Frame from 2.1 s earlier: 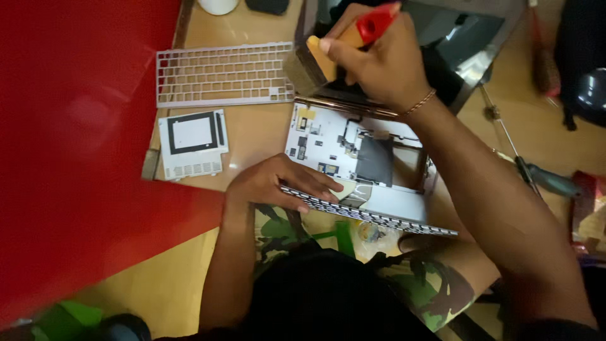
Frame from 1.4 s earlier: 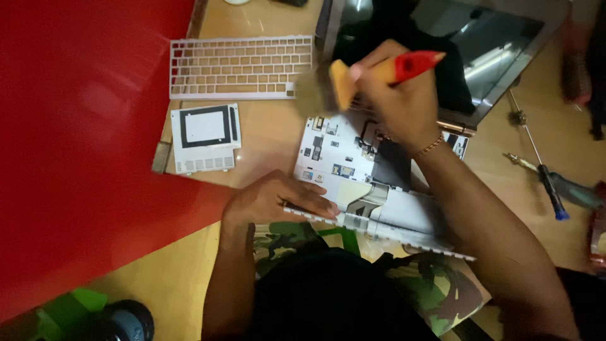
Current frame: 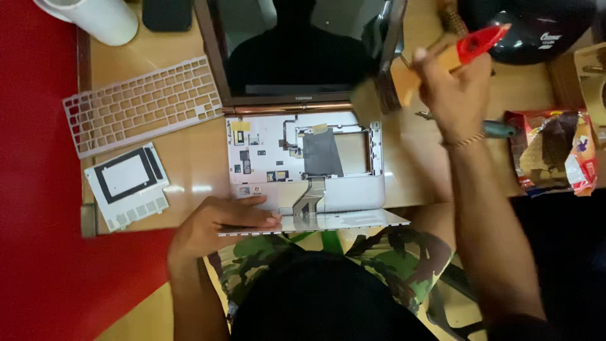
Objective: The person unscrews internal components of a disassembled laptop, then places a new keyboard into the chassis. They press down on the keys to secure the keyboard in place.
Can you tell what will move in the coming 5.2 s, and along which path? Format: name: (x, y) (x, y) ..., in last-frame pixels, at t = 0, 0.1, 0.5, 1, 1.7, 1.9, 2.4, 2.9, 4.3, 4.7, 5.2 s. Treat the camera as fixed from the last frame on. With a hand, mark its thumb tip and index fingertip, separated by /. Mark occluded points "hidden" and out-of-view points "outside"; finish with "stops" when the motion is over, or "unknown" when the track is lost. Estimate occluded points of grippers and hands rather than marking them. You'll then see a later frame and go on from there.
paintbrush with yellow and red handle: (436, 64) (361, 88) (431, 47) (281, 87) (433, 147) (439, 155) (436, 159) (443, 150) stops
laptop keyboard with white keys: (314, 224) (315, 225) (317, 224) (319, 222) (301, 137) (307, 142) stops
left hand: (261, 244)/(272, 224) (262, 245)/(273, 223) (262, 245)/(271, 223) (262, 237)/(273, 219) (242, 141)/(221, 109) (248, 139)/(230, 106) (247, 149)/(262, 126) (314, 182)/(289, 129) (306, 155)/(287, 120) (274, 153)/(272, 120) (217, 168)/(223, 162)
right hand: (406, 72)/(408, 80) (361, 86)/(362, 81) (405, 67)/(406, 61) (316, 106)/(271, 114) (436, 129)/(450, 167) (444, 137)/(458, 170) (451, 141)/(451, 169) (339, 160)/(355, 127) (352, 143)/(342, 121) (357, 146)/(347, 123) (378, 153)/(382, 144)

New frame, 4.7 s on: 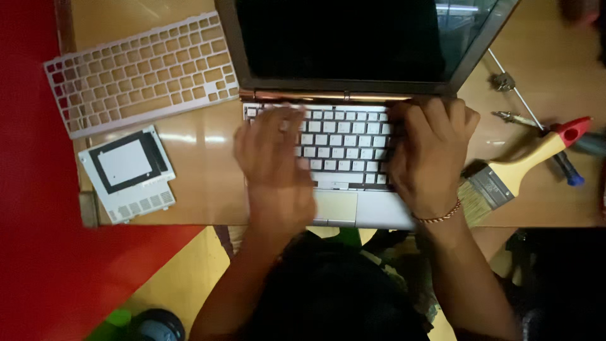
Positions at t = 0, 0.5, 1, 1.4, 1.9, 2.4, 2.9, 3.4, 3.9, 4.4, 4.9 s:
left hand: (302, 166)/(302, 120) (230, 177)/(237, 166) (243, 177)/(240, 167) (244, 174)/(245, 163) (241, 172)/(247, 168) (250, 167)/(244, 150) (253, 169)/(248, 168) (252, 178)/(250, 167) (249, 193)/(248, 166) (246, 184)/(248, 165) (259, 190)/(252, 161)
right hand: (407, 154)/(399, 123) (434, 167)/(441, 155) (425, 175)/(432, 159) (417, 180)/(428, 159) (434, 172)/(440, 147) (475, 193)/(462, 175) (440, 186)/(438, 176) (439, 189)/(435, 178) (431, 183)/(441, 176) (435, 183)/(444, 175) (433, 185)/(440, 179)

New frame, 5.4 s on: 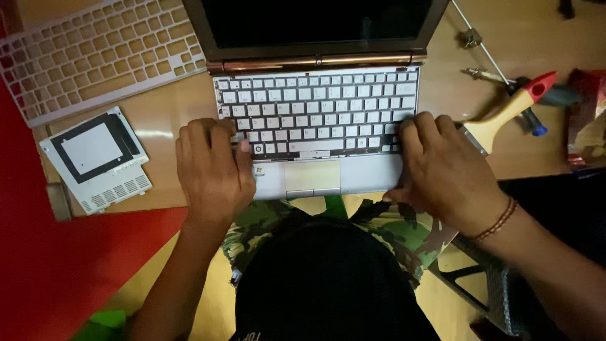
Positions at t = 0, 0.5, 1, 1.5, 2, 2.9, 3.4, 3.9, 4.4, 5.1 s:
left hand: (240, 143)/(234, 132) (226, 143)/(235, 139) (223, 118)/(222, 86) (226, 111)/(226, 79) (224, 104)/(228, 79) (217, 99)/(224, 81) (232, 93)/(224, 74) (256, 104)/(250, 78) (215, 113)/(206, 88) (213, 168)/(218, 152)
right hand: (390, 207)/(412, 144) (396, 202)/(407, 145) (394, 200)/(410, 147) (385, 204)/(414, 138) (360, 106)/(371, 78) (360, 141)/(371, 110) (369, 173)/(378, 157) (369, 168)/(393, 151) (391, 144)/(388, 129) (406, 137)/(405, 123)

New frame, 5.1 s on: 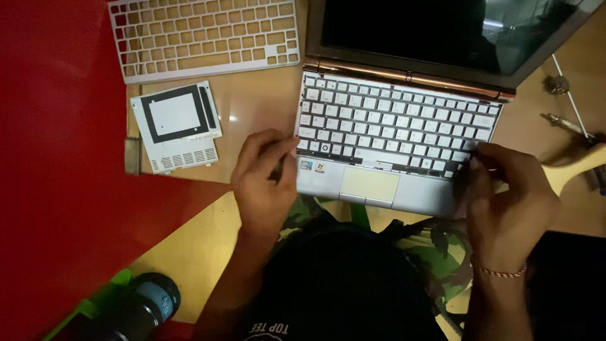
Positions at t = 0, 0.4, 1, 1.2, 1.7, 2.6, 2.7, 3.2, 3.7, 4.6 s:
left hand: (287, 157)/(296, 143) (304, 154)/(304, 136) (291, 149)/(301, 139) (299, 161)/(303, 130) (298, 158)/(298, 133) (295, 143)/(298, 135) (295, 144)/(301, 130) (313, 139)/(312, 124) (306, 132)/(300, 116) (301, 120)/(301, 111)
right hand: (478, 167)/(480, 154) (534, 176)/(534, 161) (491, 177)/(487, 165) (485, 170)/(484, 161) (471, 170)/(486, 157) (480, 165)/(490, 159) (473, 168)/(488, 158) (481, 168)/(489, 157) (498, 136)/(506, 144) (514, 134)/(512, 141)

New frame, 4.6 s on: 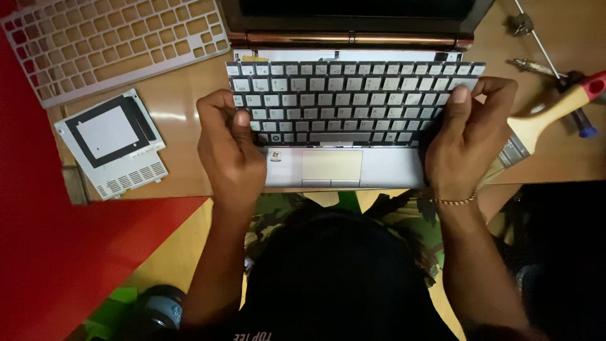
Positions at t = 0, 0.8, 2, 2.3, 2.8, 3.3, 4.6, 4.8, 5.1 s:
laptop keyboard with white keys: (350, 103) (355, 110) (360, 107) (357, 102) (355, 94) (354, 92) (349, 88) stops
left hand: (237, 118)/(236, 108) (232, 122)/(233, 117) (245, 120)/(244, 119) (246, 125)/(243, 114) (251, 110)/(241, 94) (261, 107)/(243, 83) (293, 113)/(263, 73) (291, 109)/(265, 73) (292, 108)/(265, 72)
right hand: (470, 94)/(472, 101) (480, 108)/(480, 112) (485, 121)/(493, 119) (482, 98)/(485, 99) (468, 84)/(477, 99) (462, 87)/(479, 95) (450, 78)/(474, 75) (451, 80)/(474, 83) (451, 82)/(474, 85)

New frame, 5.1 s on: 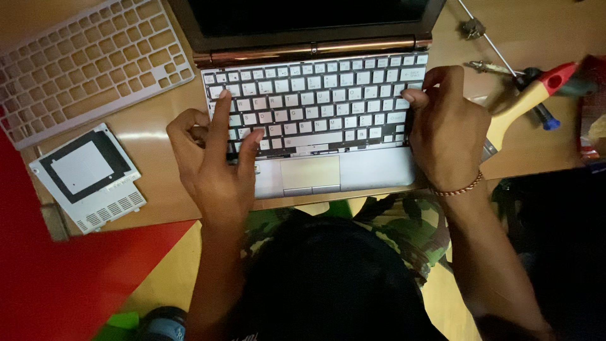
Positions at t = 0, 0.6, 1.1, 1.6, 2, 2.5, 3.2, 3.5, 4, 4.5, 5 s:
laptop keyboard with white keys: (312, 105) (316, 105) (318, 110) (318, 115) (318, 126) (314, 107) (321, 120) (324, 126) (328, 126) (332, 137) (332, 146)
left hand: (257, 130)/(226, 99) (258, 130)/(226, 98) (258, 134)/(221, 100) (257, 142)/(185, 97) (246, 145)/(224, 137) (253, 137)/(216, 126) (234, 146)/(210, 139) (235, 151)/(213, 149) (237, 145)/(217, 141) (241, 154)/(227, 159) (240, 159)/(234, 162)
right hand: (413, 89)/(434, 90) (395, 140)/(432, 100) (402, 141)/(439, 107) (404, 147)/(441, 114) (407, 146)/(445, 142) (405, 135)/(423, 129) (405, 141)/(435, 152) (407, 141)/(440, 155) (408, 142)/(439, 154) (409, 145)/(442, 160) (407, 145)/(421, 148)

